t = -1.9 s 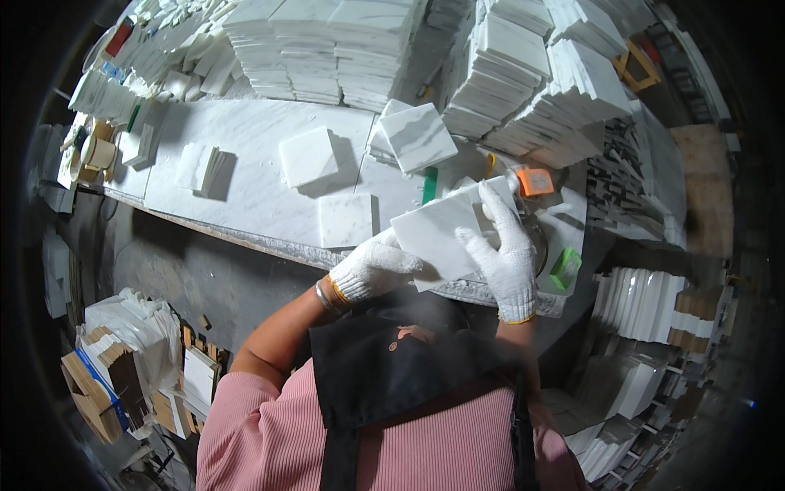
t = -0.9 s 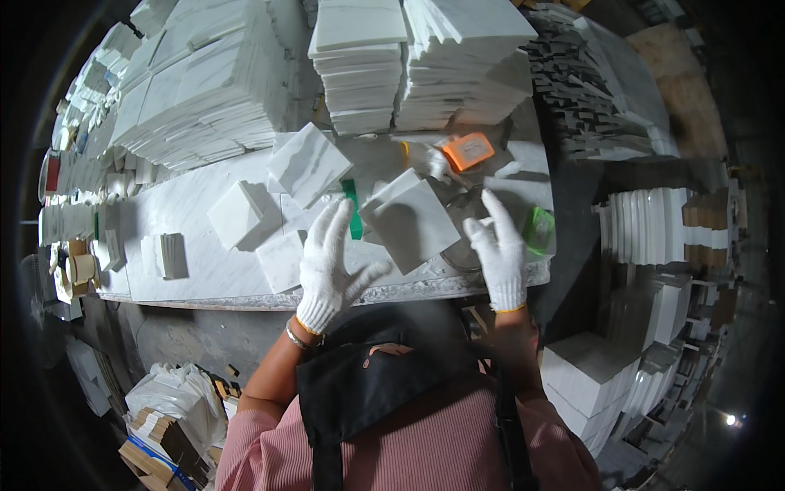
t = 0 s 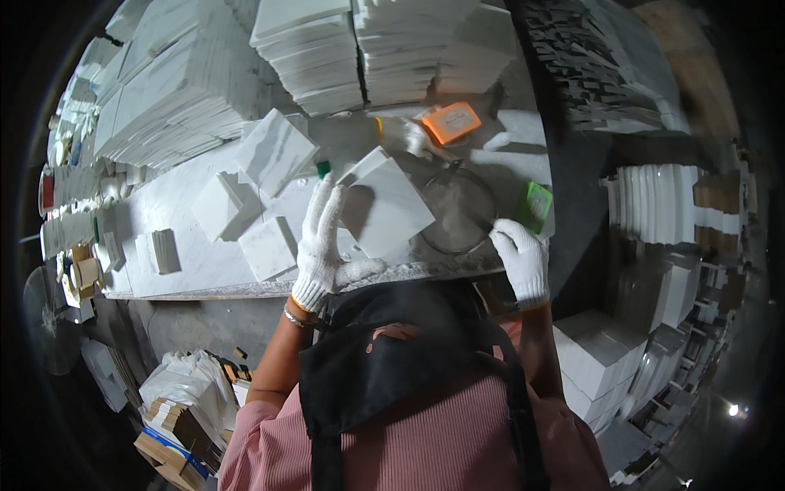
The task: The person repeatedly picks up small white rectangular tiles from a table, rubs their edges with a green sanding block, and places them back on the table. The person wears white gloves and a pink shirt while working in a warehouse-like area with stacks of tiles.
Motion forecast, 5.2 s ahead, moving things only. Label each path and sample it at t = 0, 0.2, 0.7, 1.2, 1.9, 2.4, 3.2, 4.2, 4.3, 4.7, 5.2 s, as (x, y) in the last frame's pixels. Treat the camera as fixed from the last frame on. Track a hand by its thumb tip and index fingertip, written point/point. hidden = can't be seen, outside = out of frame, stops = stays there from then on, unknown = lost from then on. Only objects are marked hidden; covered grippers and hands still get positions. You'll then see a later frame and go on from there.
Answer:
flat metal scraper: (481, 225) (476, 218) (466, 221) (448, 198) (440, 197) (424, 196) (488, 228) hidden hidden hidden hidden
small white glue bottle: (497, 141) (497, 141) (497, 141) (497, 141) (497, 141) (497, 141) (497, 141) (486, 180) (476, 188) (458, 196) (457, 195)
right hand: (497, 235)/(499, 225) (493, 233)/(492, 225) (487, 234)/(484, 230) (474, 216)/(467, 197) (460, 218)/(457, 199) (445, 219)/(442, 195) (484, 231)/(490, 217) (475, 199)/(477, 168) (465, 209)/(465, 177) (451, 214)/(452, 189) (451, 214)/(451, 190)

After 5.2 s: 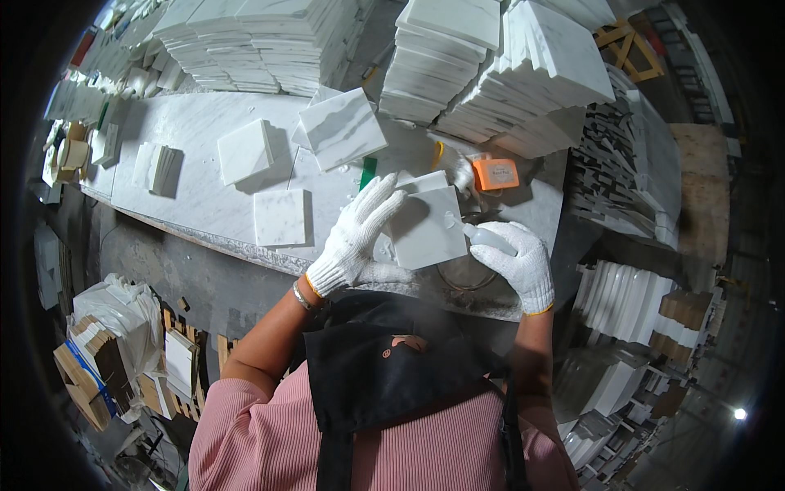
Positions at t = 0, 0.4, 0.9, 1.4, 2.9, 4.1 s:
white marble tile: (427, 228) (427, 228) (427, 228) (427, 228) (427, 228) (437, 253)
small white glue bottle: (488, 238) (488, 238) (487, 238) (488, 238) (519, 215) (519, 215)
right hand: (475, 252)/(482, 231) (475, 252)/(483, 232) (477, 251)/(481, 231) (477, 252)/(481, 232) (543, 238)/(557, 217) (462, 272)/(472, 242)

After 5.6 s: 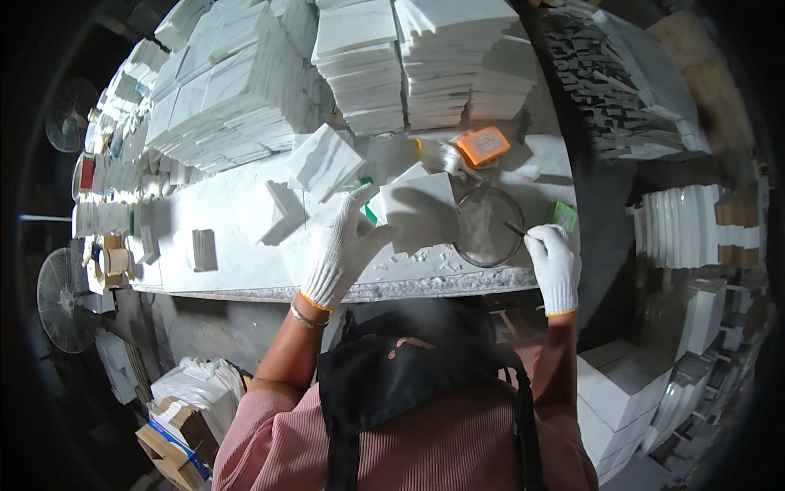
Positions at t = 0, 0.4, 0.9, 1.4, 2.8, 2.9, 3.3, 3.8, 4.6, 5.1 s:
flat metal scraper: (516, 230) (448, 190) (442, 191) (451, 192) (423, 271) (427, 263) (457, 180) (449, 192) (495, 244) (493, 252)
left hand: (394, 236)/(372, 197) (418, 256)/(394, 184) (420, 253)/(396, 187) (420, 251)/(397, 186) (374, 265)/(347, 224) (368, 277)/(355, 259) (360, 280)/(354, 265) (408, 257)/(376, 181) (368, 285)/(363, 255) (372, 257)/(372, 238)
right hand: (531, 240)/(531, 234) (467, 198)/(462, 178) (461, 200)/(450, 183) (476, 208)/(464, 187) (433, 293)/(431, 253) (445, 283)/(443, 243) (476, 190)/(469, 172) (470, 203)/(461, 187) (513, 259)/(513, 235) (506, 236)/(518, 217)

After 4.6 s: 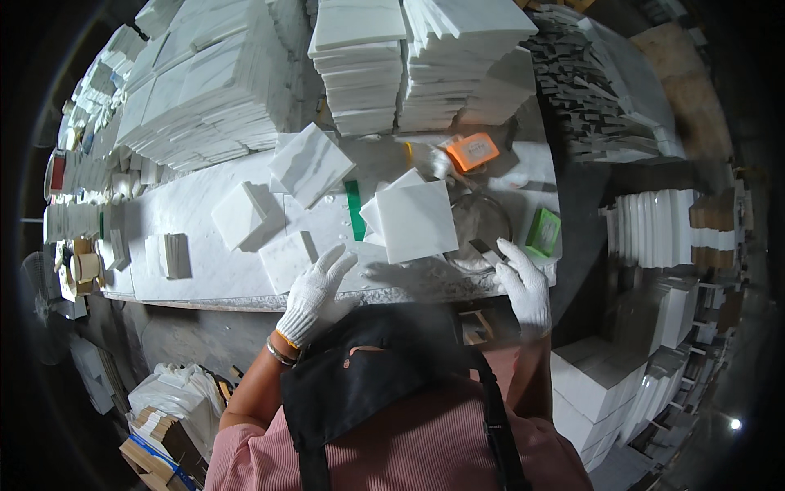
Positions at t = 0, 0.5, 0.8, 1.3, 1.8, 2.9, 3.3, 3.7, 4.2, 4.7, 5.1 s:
white marble tile: (417, 221) (417, 221) (416, 221) (379, 263) (324, 287) (286, 259) stops
grey-veined white marble tile: hidden hidden hidden (398, 211) (398, 211) (405, 215) (396, 227) (374, 258) (373, 284) (392, 284) (398, 286)
left hand: (356, 293)/(351, 263) (363, 265)/(361, 245) (373, 259)/(377, 244) (371, 270)/(380, 244) (324, 290)/(330, 271) (341, 279)/(334, 261) (374, 268)/(383, 250) (363, 274)/(379, 247) (384, 300)/(391, 272) (378, 298)/(389, 263) (388, 298)/(398, 269)
right hand: (502, 266)/(502, 243) (497, 245)/(509, 225) (441, 238)/(453, 204) (422, 276)/(436, 222) (433, 227)/(439, 182) (403, 250)/(433, 182) (403, 265)/(429, 189) (450, 234)/(460, 195) (358, 260)/(362, 196) (446, 228)/(434, 205) (438, 258)/(431, 232)

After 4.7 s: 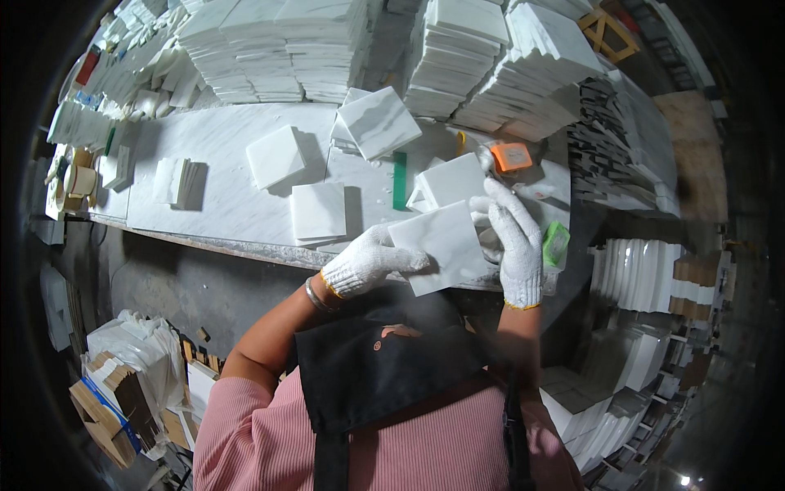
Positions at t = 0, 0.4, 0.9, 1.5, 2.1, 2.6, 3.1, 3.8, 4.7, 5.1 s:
grey-veined white marble tile: (439, 248) (445, 251) (448, 252) (454, 243) (459, 224) (461, 223) (443, 229) (428, 215) (416, 225) (400, 217)
left hand: (420, 261)/(428, 233) (429, 263)/(437, 241) (432, 256)/(444, 239) (400, 208)/(437, 212) (422, 244)/(429, 237) (400, 210)/(424, 213) (423, 221)/(432, 209) (405, 213)/(419, 202) (394, 219)/(407, 210) (376, 213)/(389, 217)
right hand: (496, 208)/(487, 187) (482, 234)/(477, 211) (485, 251)/(476, 239) (487, 252)/(485, 239) (493, 239)/(494, 222) (492, 233)/(488, 218) (477, 227)/(479, 206) (488, 226)/(524, 186) (494, 192)/(506, 161) (495, 193)/(503, 164)

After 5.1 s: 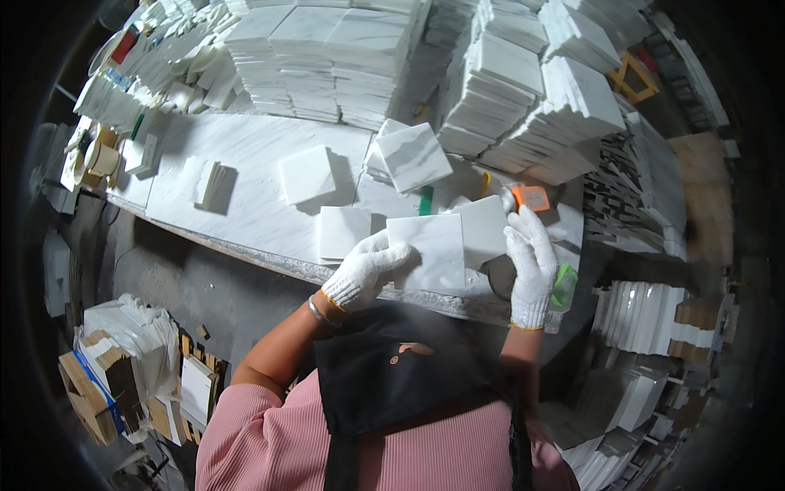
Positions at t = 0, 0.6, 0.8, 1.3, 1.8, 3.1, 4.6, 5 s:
grey-veined white marble tile: (427, 252) (346, 236) stops
plain white marble tile: (483, 228) (483, 228) (483, 228) (486, 226) (481, 244) (475, 273) (511, 277) (501, 279)
left hand: (404, 244)/(414, 248) (334, 227)/(339, 228) (331, 234)/(315, 209) (392, 267)/(391, 255) (458, 261)/(461, 245) (436, 273)/(450, 256) (448, 289)/(460, 282) (454, 276)/(463, 257)
right hand: (514, 236)/(524, 210) (518, 248)/(524, 226) (514, 248)/(526, 225) (454, 259)/(501, 213) (446, 282)/(502, 222) (500, 279)/(502, 257) (523, 278)/(521, 265) (496, 294)/(498, 276)

